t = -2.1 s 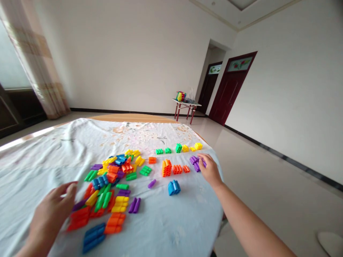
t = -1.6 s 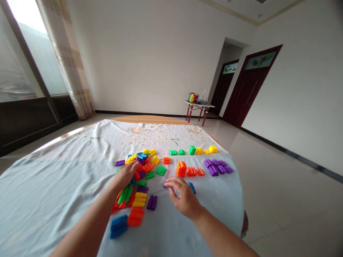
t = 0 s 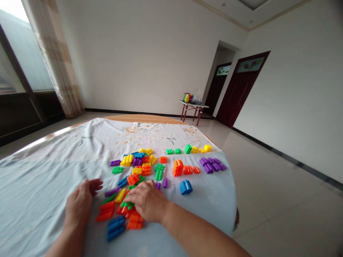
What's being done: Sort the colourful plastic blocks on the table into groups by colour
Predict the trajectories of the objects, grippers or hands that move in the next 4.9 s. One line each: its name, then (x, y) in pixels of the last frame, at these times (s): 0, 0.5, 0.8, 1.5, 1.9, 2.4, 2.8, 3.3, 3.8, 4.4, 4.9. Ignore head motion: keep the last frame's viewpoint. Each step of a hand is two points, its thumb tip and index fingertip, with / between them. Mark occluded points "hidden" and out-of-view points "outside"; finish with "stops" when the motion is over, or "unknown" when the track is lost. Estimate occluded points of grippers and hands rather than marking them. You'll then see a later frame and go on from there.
green three-tube block: (128, 204) (131, 205) (134, 200) (134, 208) (136, 214) (166, 153) (178, 145) (176, 151) stops
left hand: (90, 181)/(100, 182) (91, 180)/(102, 183) (92, 180)/(102, 183) (93, 180)/(102, 183) (93, 179)/(102, 183) (95, 178)/(103, 182) stops
right hand: (133, 206)/(124, 203) (140, 209)/(125, 204) (135, 208)/(129, 195) (137, 213)/(128, 206) (138, 220)/(127, 215) (162, 163)/(161, 150) (178, 151)/(175, 144) (180, 152)/(174, 150) (170, 147)/(164, 144) (139, 191)/(133, 190) (130, 202)/(132, 191)

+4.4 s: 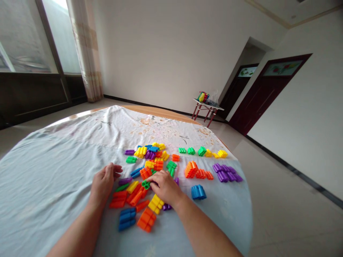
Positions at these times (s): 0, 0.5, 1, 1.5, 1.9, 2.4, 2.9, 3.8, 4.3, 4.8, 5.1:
green two-tube block: (146, 185) (146, 186) (148, 187) (160, 172) (200, 152) (204, 159) stops
orange three-tube block: (146, 173) (146, 173) (146, 173) (146, 173) (146, 173) (146, 173) (146, 173) (146, 173) (146, 175) (149, 180) (175, 170)
right hand: (151, 184)/(146, 182) (143, 194)/(146, 183) (148, 194)/(144, 181) (164, 180)/(158, 161) (203, 159)/(197, 148) (208, 162)/(202, 156) (205, 161)/(202, 158) (157, 179)/(152, 177) (147, 178)/(145, 170) (148, 184)/(147, 176) (176, 175)/(176, 166)

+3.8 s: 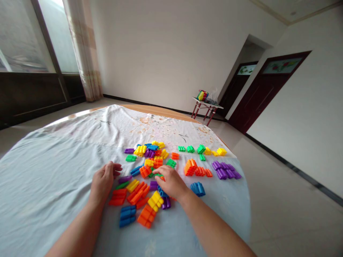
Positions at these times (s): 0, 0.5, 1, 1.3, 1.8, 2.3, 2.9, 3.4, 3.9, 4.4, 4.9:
orange three-tube block: (146, 171) (145, 173) (147, 178) (173, 168) (202, 161) (196, 162) (193, 163) stops
right hand: (155, 177)/(151, 175) (145, 177)/(144, 168) (146, 182)/(146, 174) (174, 173)/(175, 164) (204, 163)/(203, 159) (194, 162)/(193, 158) (194, 165)/(191, 157) (194, 165)/(192, 156) (167, 186)/(163, 181) (157, 203)/(154, 196) (150, 220)/(159, 207)

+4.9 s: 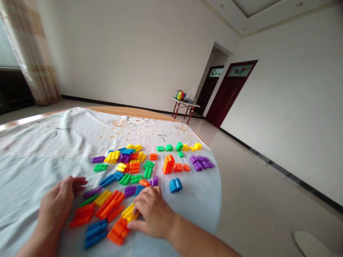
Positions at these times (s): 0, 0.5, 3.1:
yellow three-tube block: (130, 213) (132, 233) hidden
right hand: (125, 233)/(135, 215) (133, 243)/(125, 225) (108, 158)/(116, 154)

